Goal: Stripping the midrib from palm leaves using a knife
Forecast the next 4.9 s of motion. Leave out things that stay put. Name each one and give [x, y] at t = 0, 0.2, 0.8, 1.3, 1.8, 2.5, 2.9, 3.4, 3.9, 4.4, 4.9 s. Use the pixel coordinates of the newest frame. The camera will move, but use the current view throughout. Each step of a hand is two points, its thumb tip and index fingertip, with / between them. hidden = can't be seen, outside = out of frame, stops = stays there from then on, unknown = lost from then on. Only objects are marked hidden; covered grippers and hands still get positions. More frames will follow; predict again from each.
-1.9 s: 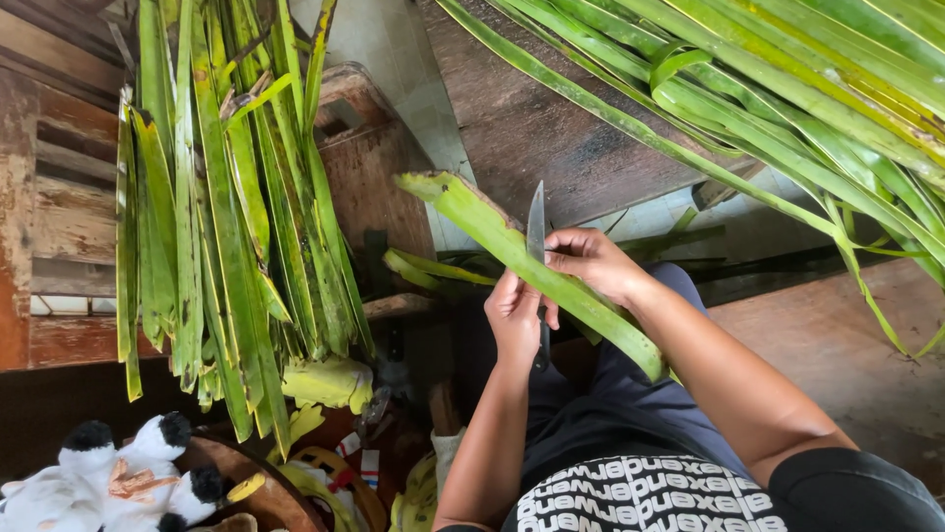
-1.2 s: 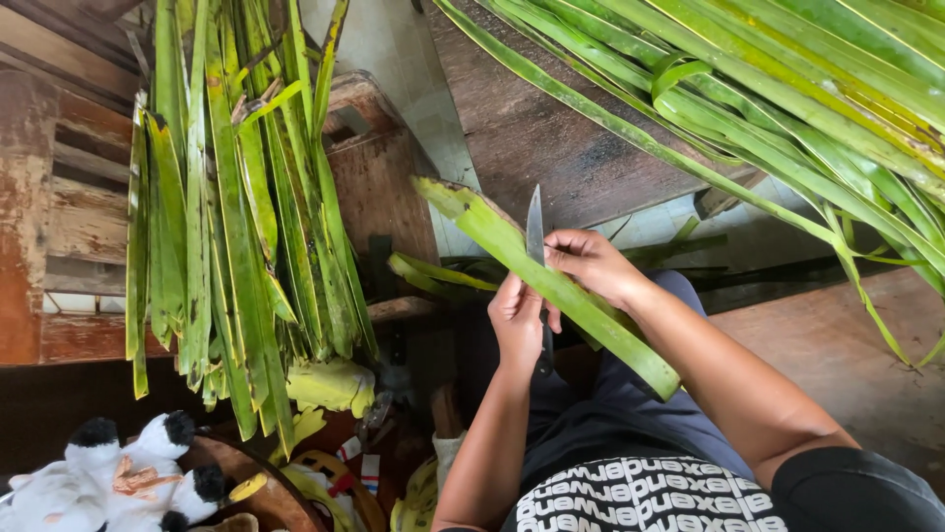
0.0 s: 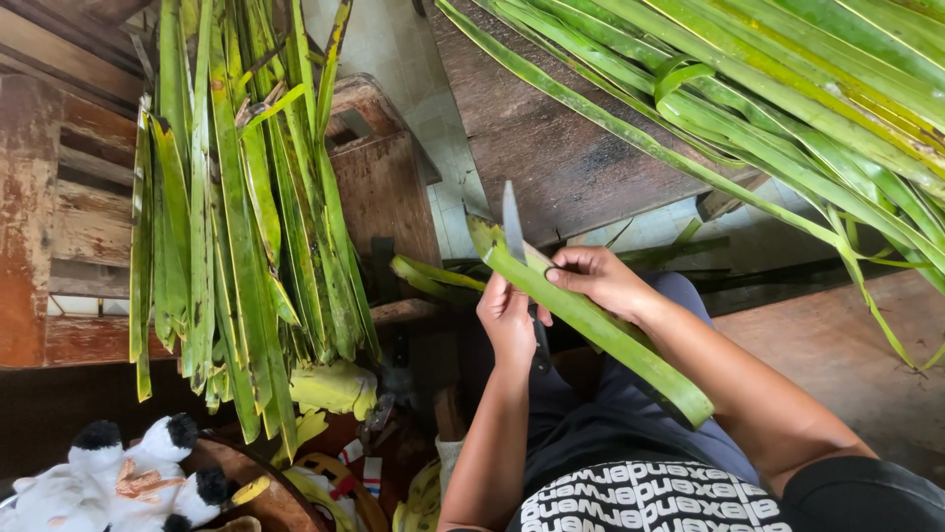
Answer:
black-handled knife: [523, 273] [520, 271] [526, 271] [532, 282] [536, 288] [535, 289] [535, 284] [523, 284] [496, 300] [521, 335] [520, 286]
long green palm leaf: [546, 288] [545, 288] [538, 281] [541, 289] [539, 285] [535, 292] [535, 287] [543, 285] [564, 269] [569, 272] [575, 258]
left hand: [515, 275]/[524, 261] [516, 274]/[519, 252] [523, 278]/[510, 246] [529, 282]/[538, 266] [532, 291]/[540, 271] [533, 295]/[543, 289] [532, 287]/[543, 284] [528, 290]/[537, 287] [508, 316]/[506, 297] [525, 338]/[531, 327] [520, 296]/[511, 255]
right hand: [546, 283]/[548, 287] [552, 283]/[552, 286] [547, 272]/[547, 273] [547, 270]/[542, 265] [542, 258]/[538, 261] [541, 266]/[540, 274] [545, 263]/[542, 273] [540, 259]/[537, 265] [541, 257]/[539, 257] [540, 251]/[543, 249] [555, 239]/[560, 221]

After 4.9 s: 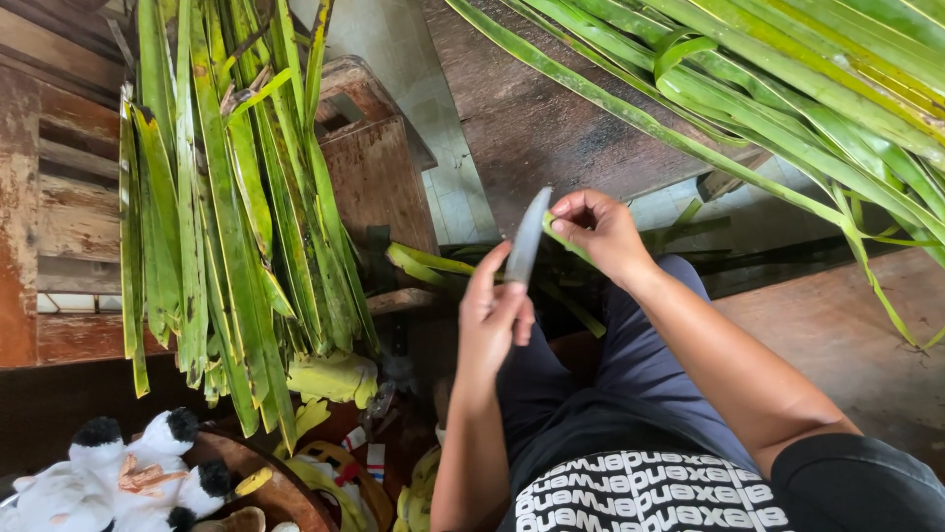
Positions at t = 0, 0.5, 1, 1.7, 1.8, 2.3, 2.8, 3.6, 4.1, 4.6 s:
black-handled knife: [517, 276] [517, 264] [540, 276] [548, 283] [546, 282] [514, 268] [536, 276] [526, 274] [475, 257] [526, 273]
long green palm leaf: [573, 245] [574, 274] [548, 258] [530, 236] [525, 234] [492, 226] [511, 213] [490, 213] [495, 231] [504, 219]
left hand: [517, 286]/[507, 244] [516, 267]/[505, 232] [541, 284]/[529, 245] [550, 285]/[538, 245] [547, 288]/[536, 248] [511, 271]/[494, 235] [535, 285]/[524, 245] [527, 277]/[512, 240] [478, 258]/[456, 227] [528, 277]/[511, 240]
right hand: [552, 226]/[556, 208] [568, 275]/[561, 276] [559, 275]/[558, 278] [565, 269]/[564, 272] [560, 270]/[559, 272] [575, 287]/[573, 295] [566, 276]/[566, 284] [569, 283]/[572, 290] [581, 300]/[583, 307] [576, 289]/[578, 297]

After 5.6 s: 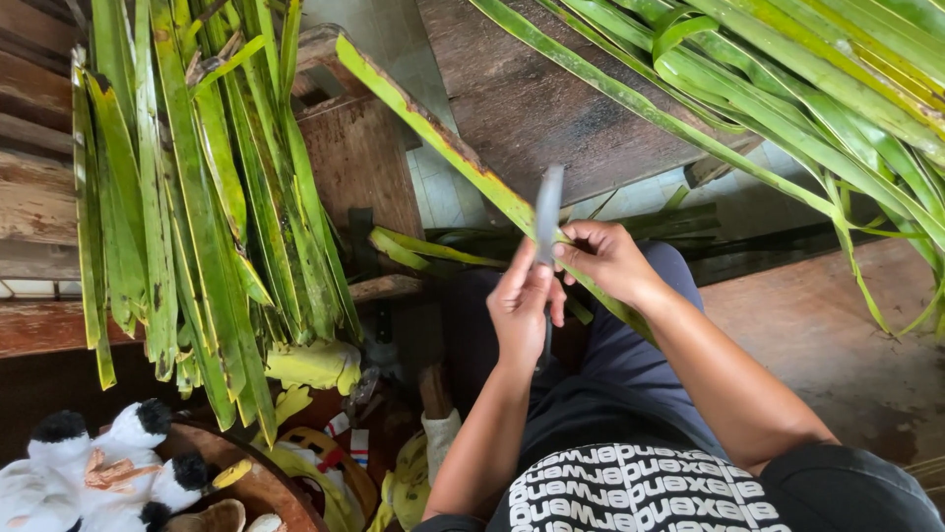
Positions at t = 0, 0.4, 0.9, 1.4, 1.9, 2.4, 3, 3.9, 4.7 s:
black-handled knife: [543, 263] [546, 266] [537, 258] [553, 269] [556, 269] [531, 259] [563, 275] [497, 248] [526, 262]
long green palm leaf: [511, 204] [517, 205] [513, 207] [537, 219] [543, 227] [545, 241] [549, 236] [519, 234] [522, 216]
left hand: [547, 269]/[528, 234] [546, 272]/[526, 232] [537, 267]/[518, 230] [554, 273]/[534, 232] [558, 275]/[537, 237] [532, 266]/[510, 229] [563, 284]/[546, 247] [518, 257]/[504, 219] [526, 265]/[506, 226]
right hand: [557, 252]/[555, 254] [564, 254]/[561, 258] [560, 262]/[560, 262] [563, 254]/[562, 257] [566, 262]/[566, 265] [569, 275]/[570, 279] [567, 260]/[567, 263] [583, 272]/[582, 278] [583, 276]/[583, 283]

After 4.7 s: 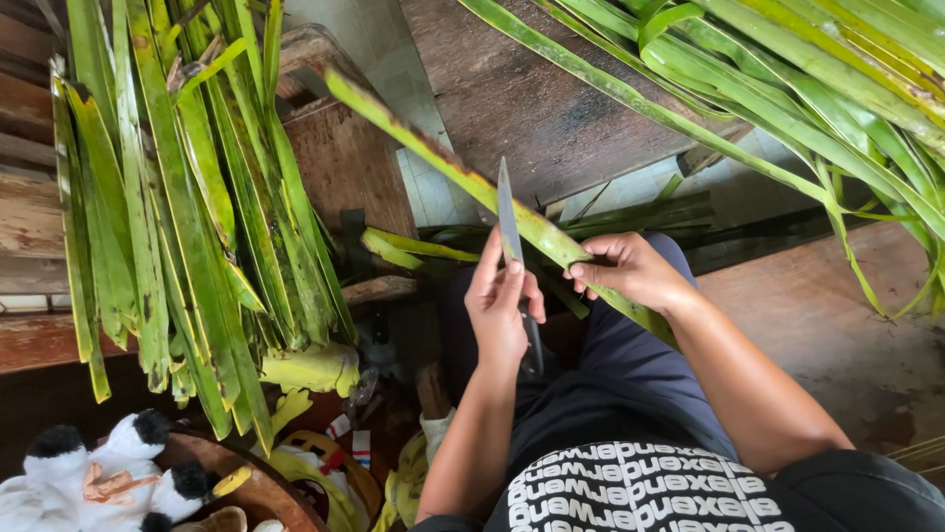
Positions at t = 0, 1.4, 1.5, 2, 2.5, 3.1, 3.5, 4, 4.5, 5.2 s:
black-handled knife: [515, 263] [490, 248] [485, 246] [519, 261] [531, 268] [556, 281] [557, 282] [554, 277] [549, 271] [560, 260]
long green palm leaf: [509, 216] [427, 193] [414, 185] [425, 164] [384, 176] [369, 207] [374, 206] [376, 202] [397, 207] [457, 196]
left hand: [515, 266]/[494, 227] [490, 251]/[471, 216] [487, 250]/[466, 215] [518, 263]/[510, 225] [533, 272]/[520, 230] [555, 290]/[551, 245] [556, 285]/[551, 248] [553, 276]/[550, 244] [550, 263]/[550, 239] [564, 260]/[562, 228]
right hand: [574, 274]/[574, 281] [563, 283]/[563, 284] [566, 278]/[567, 284] [557, 271]/[556, 275] [568, 261]/[570, 271] [574, 256]/[579, 259] [570, 253]/[583, 257] [570, 247]/[596, 262] [575, 242]/[572, 242] [581, 250]/[579, 236]

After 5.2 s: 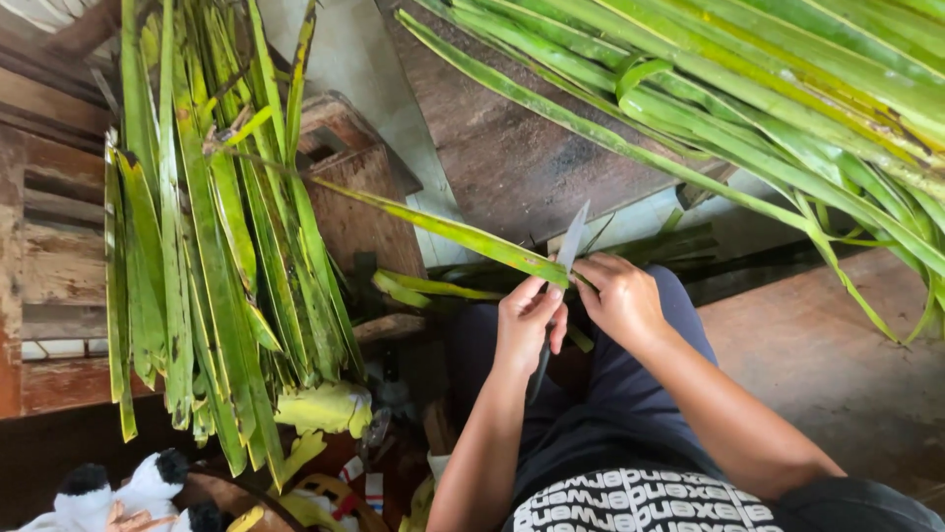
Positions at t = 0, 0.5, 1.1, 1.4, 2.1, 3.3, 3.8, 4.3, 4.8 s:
black-handled knife: [557, 291] [549, 286] [544, 285] [547, 289] [542, 284] [511, 276] [528, 280] [529, 296] [531, 294]
left hand: [560, 291]/[557, 260] [552, 287]/[548, 257] [547, 284]/[544, 254] [548, 288]/[542, 256] [545, 285]/[537, 252] [513, 274]/[518, 260] [528, 289]/[536, 273] [530, 301]/[542, 288] [531, 297]/[540, 281]
right hand: [577, 280]/[574, 268] [568, 280]/[565, 272] [565, 287]/[563, 274] [567, 287]/[561, 273] [573, 289]/[559, 269] [576, 298]/[555, 271] [540, 279]/[537, 277] [545, 283]/[551, 286] [545, 286]/[544, 288]

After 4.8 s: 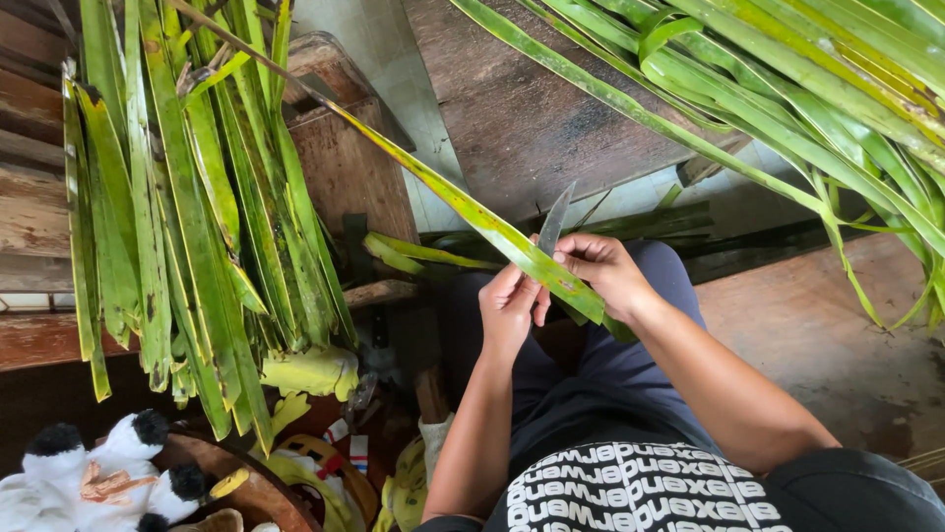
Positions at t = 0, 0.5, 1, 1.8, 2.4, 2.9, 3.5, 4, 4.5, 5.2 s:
long green palm leaf: [472, 214] [485, 220] [484, 211] [492, 229] [521, 239] [526, 244] [535, 242] [525, 223] [528, 235] [530, 229]
left hand: [538, 269]/[550, 253] [533, 262]/[545, 266] [541, 259]/[552, 266] [528, 256]/[538, 245] [542, 260]/[550, 255] [533, 263]/[528, 234] [540, 261]/[531, 224] stops

